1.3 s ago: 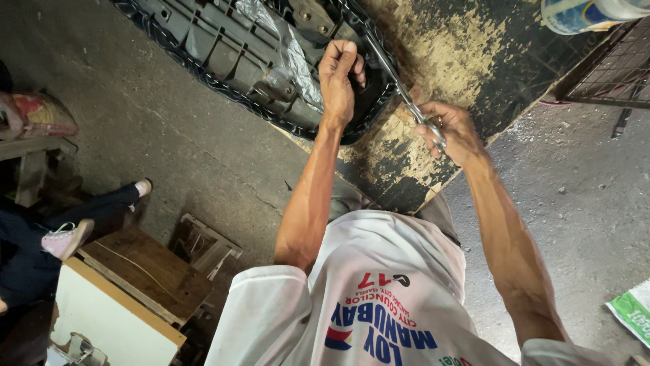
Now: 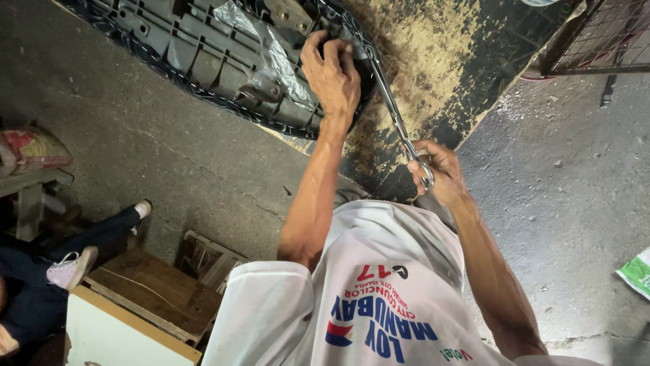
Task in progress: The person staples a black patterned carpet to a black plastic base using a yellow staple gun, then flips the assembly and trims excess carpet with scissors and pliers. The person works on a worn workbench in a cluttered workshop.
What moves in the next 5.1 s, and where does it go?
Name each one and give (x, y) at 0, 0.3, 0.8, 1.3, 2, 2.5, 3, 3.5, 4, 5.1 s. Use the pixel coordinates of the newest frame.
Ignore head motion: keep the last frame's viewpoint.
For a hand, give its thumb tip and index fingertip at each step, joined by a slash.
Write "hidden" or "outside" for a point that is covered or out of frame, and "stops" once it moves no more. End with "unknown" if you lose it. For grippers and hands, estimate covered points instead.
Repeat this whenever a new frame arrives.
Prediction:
long metal scissors: (400, 130) (399, 135) (398, 128) (395, 120) (400, 103) (398, 88) (395, 85) (399, 93) (393, 86) (425, 162)
black plastic seat base with patterned cover: (239, 56) (237, 52) (241, 54) (241, 54) (241, 54) (241, 54) (241, 54) (241, 54) (241, 54) (264, 27)
small clear plastic scrap: hidden hidden hidden (356, 55) (353, 52) (351, 51) (353, 49) (349, 49) (343, 59) hidden
left hand: (346, 47)/(340, 45) (347, 50)/(341, 48) (354, 49)/(339, 36) (349, 49)/(336, 41) (345, 48)/(335, 43) (344, 49)/(335, 45) (346, 49)/(337, 49) (341, 53)/(331, 49) (337, 59)/(327, 52) (343, 37)/(323, 26)
right hand: (408, 161)/(407, 154) (405, 164)/(404, 156) (405, 154)/(402, 149) (399, 149)/(400, 138) (409, 130)/(406, 121) (411, 119)/(409, 108) (409, 115)/(406, 102) (412, 125)/(409, 111) (404, 111)/(401, 98) (414, 201)/(428, 183)

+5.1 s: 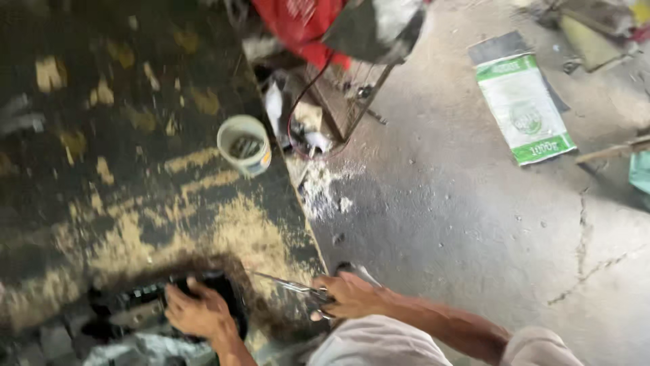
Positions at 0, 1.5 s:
long metal scissors: (298, 288) (220, 259)
black plastic seat base with patterned cover: (127, 333) (124, 360)
left hand: (187, 279)/(169, 287) (166, 286)/(164, 285)
right hand: (316, 316)/(316, 294) (245, 259)/(243, 255)

